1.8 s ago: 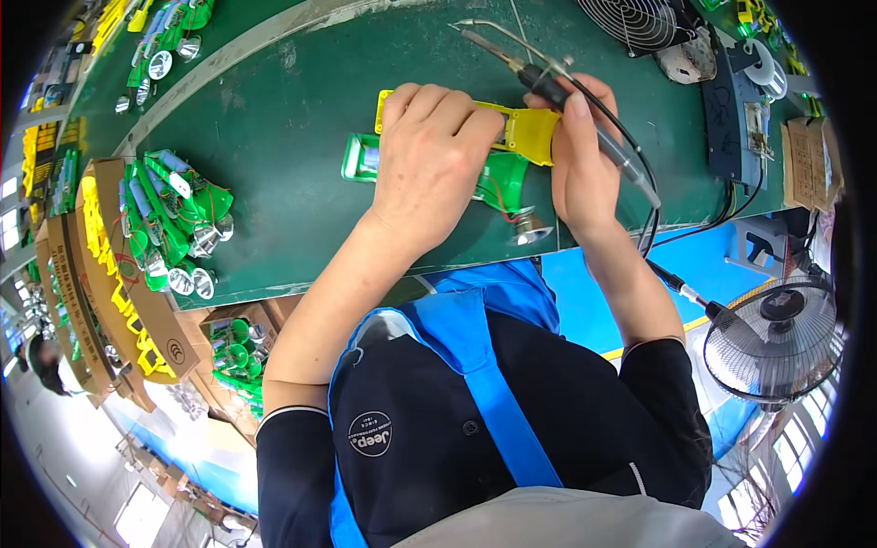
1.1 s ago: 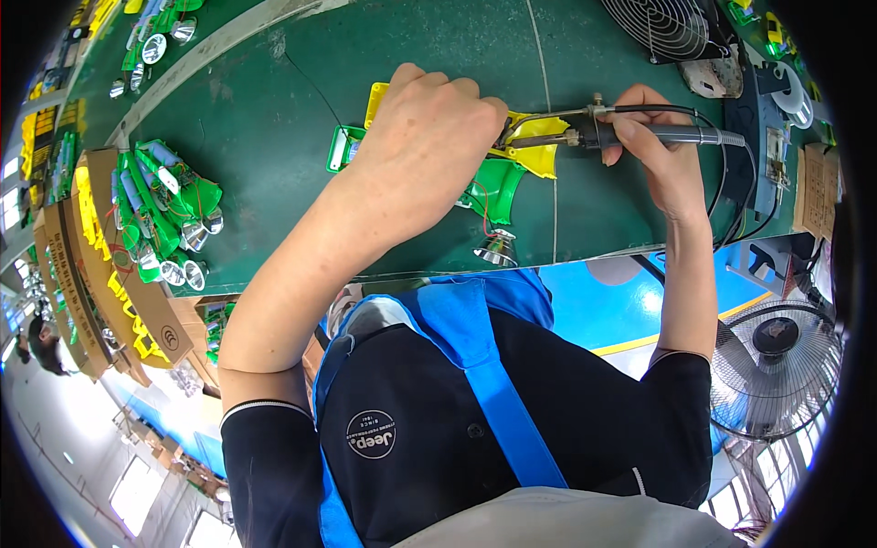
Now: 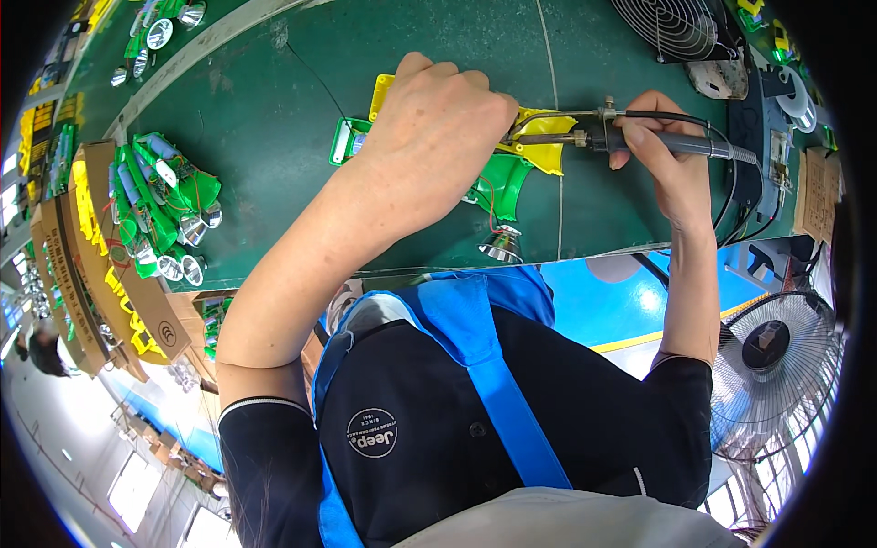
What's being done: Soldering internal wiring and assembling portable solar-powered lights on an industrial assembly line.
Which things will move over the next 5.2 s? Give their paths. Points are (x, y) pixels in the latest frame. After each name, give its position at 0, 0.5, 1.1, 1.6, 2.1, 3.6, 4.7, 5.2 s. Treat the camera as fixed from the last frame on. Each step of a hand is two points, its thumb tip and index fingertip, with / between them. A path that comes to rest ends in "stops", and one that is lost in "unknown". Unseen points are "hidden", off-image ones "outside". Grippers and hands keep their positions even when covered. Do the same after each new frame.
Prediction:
soldering iron with solder feeder: (630, 141) (659, 137) (661, 150) (639, 164) (601, 164) (647, 150) (674, 150) (659, 88)
yellow solar panel shell: (521, 133) (518, 129) (468, 118) (468, 118) (468, 118) (472, 115) outside outside
left hand: (483, 126)/(477, 127) (472, 125)/(484, 123) (405, 102)/(383, 98) (430, 174)/(445, 165) (429, 178)/(429, 176) (443, 82)/(450, 62) (212, 26)/outside (131, 304)/(95, 277)
right hand: (627, 130)/(618, 126) (669, 133)/(651, 121) (685, 155)/(662, 139) (658, 164)/(638, 153) (601, 150)/(593, 147) (670, 157)/(643, 140) (696, 162)/(680, 143) (676, 99)/(651, 79)

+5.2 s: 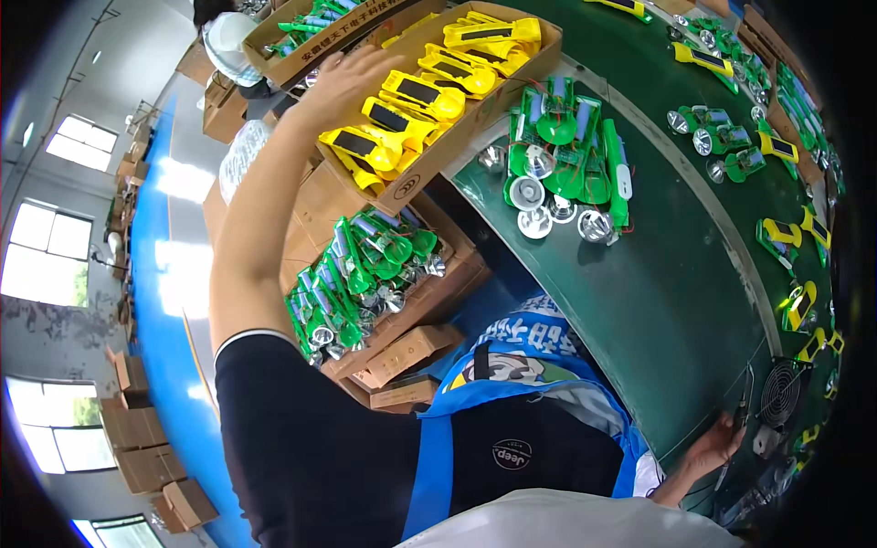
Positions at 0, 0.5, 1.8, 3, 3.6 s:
soldering iron with solder feeder: (737, 425) (719, 426) (713, 483) (737, 408) (755, 416)
yellow solar panel shell: hidden hidden (717, 314) (703, 374) (718, 356)
bunch of yellow solar panel shells: hidden hidden (731, 334) (736, 313) (736, 313)
green flashlight body with battery and reflector: hidden hidden hidden (759, 180) (681, 358)
left hand: (371, 109)/(404, 56) (376, 93)/(417, 54) (700, 327)/(741, 317) (751, 204)/(761, 178) (678, 390)/(683, 333)
right hand: (738, 436)/(739, 419) (726, 434)/(725, 423) (713, 500)/(721, 482) (737, 417)/(742, 402) (754, 416)/(764, 408)

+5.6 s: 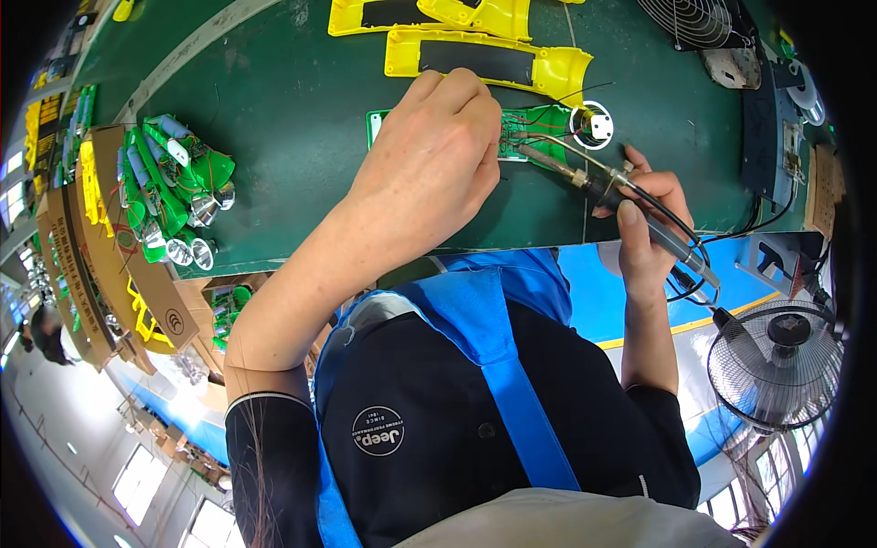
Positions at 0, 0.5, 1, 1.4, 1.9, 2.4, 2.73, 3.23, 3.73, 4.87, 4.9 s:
soldering iron with solder feeder: (617, 203) (640, 188) (668, 174) (611, 98) (667, 136) (612, 118) (608, 120) (617, 125) (636, 126) (630, 91) (624, 93)
yellow solar panel shell: (482, 64) (482, 64) (482, 64) (504, 63) (526, 105) stops
right hand: (623, 202)/(627, 186) (658, 195)/(648, 171) (679, 203)/(679, 168) (588, 99)/(616, 65) (674, 137)/(672, 118) (615, 101)/(608, 101) (606, 102)/(604, 103) (627, 108)/(619, 106) (652, 124)/(634, 109) (655, 104)/(639, 77) (644, 101)/(627, 75)

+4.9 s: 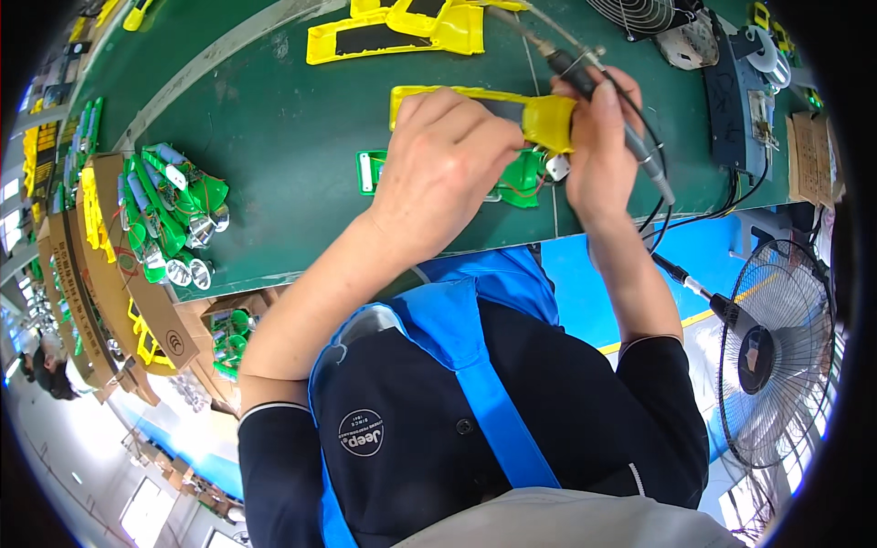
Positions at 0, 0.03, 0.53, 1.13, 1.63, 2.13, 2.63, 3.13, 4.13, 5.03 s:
soldering iron with solder feeder: (586, 88) (581, 91) (637, 132) (621, 141) (639, 134) (650, 135) (651, 140) (624, 151) (597, 170) (654, 82)
yellow solar panel shell: (493, 112) (489, 117) (500, 129) (507, 134) (512, 132) (513, 130) (468, 119) (468, 119) (468, 119) (487, 128)
left hand: (498, 158)/(501, 154) (506, 153)/(506, 150) (482, 131)/(482, 129) (484, 129)/(477, 129) (486, 133)/(478, 132) (493, 127)/(476, 128) (425, 232)/(432, 217) (442, 179)/(449, 175) (429, 173)/(441, 171) (445, 127)/(454, 97)
right hand: (610, 96)/(595, 73) (600, 95)/(583, 74) (649, 114)/(630, 116) (617, 128)/(610, 128) (646, 126)/(627, 123) (669, 131)/(647, 122) (673, 138)/(650, 122) (645, 139)/(619, 133) (594, 156)/(589, 153) (626, 86)/(651, 53)

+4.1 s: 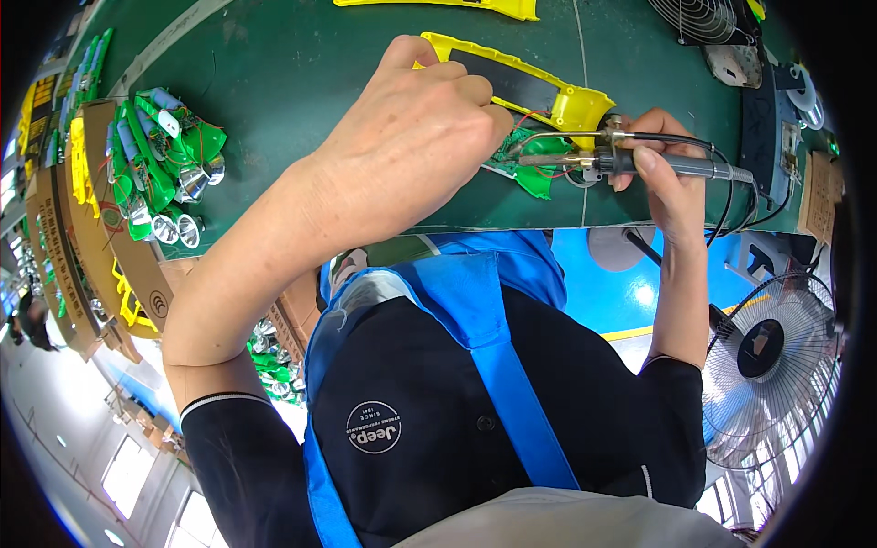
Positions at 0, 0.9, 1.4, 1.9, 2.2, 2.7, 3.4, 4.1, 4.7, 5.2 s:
soldering iron with solder feeder: (633, 163) (710, 89) outside (601, 118) (601, 114) (551, 62) (718, 270) (645, 156) (627, 179) (617, 181)
yellow solar panel shell: (513, 85) (531, 98) outside hidden outside outside hidden hidden hidden hidden
yellow solar panel shell: outside outside outside (552, 88) (548, 78) (508, 48) (499, 37) stops
green flashlight body with battery and reflector: (510, 159) (510, 159) (319, 9) outside outside outside hidden hidden hidden hidden
green flashlight body with battery and reflector: hidden hidden outside outside hidden outside (436, 132) stops
thin black wire: hidden hidden hidden hidden hidden hidden (295, 113) (328, 72) (318, 83) (319, 83)
left hand: (458, 137)/(471, 137) (481, 91)/(498, 59) (266, 88)/(221, 60) unknown
right hand: (635, 148)/(625, 144) (683, 86)/(710, 60) outside (585, 126)/(597, 122) (577, 123)/(593, 122) (531, 73)/(539, 55) (718, 283)/(721, 266) (665, 159)/(650, 148) (637, 176)/(638, 166) (620, 174)/(626, 170)

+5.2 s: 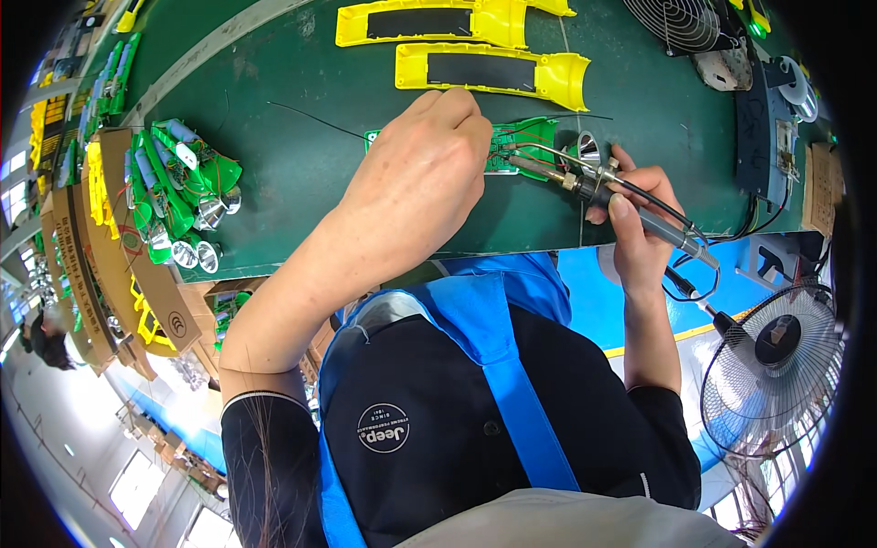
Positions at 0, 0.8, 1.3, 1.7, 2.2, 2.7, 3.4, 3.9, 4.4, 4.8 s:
soldering iron with solder feeder: (611, 200) (629, 186) (658, 144) (575, 109) (609, 118) (599, 122) (621, 122) (628, 122) (647, 119) (605, 102)
yellow solar panel shell: (489, 73) (489, 73) (489, 73) (494, 81) (520, 109) (520, 109) (520, 109) (520, 109) (536, 110) (519, 113)
thin black wire: (326, 122) (325, 122) (308, 155) (286, 149) (260, 143) (260, 143) hidden hidden (300, 151) (322, 125)
left hand: (461, 161)/(466, 153) (461, 161)/(466, 153) (538, 122)/(533, 112) (422, 98)/(421, 97) (458, 95)/(455, 94) (455, 94)/(449, 96) (454, 95)/(448, 94) (454, 97)/(451, 93) (485, 149)/(477, 144) (521, 133)/(524, 127)
right hand: (613, 194)/(620, 188) (644, 190)/(636, 175) (665, 158)/(668, 124) (559, 119)/(567, 89) (611, 103)/(607, 103) (594, 104)/(597, 107) (635, 119)/(623, 110) (643, 123)/(630, 110) (656, 122)/(644, 98) (633, 105)/(612, 76)

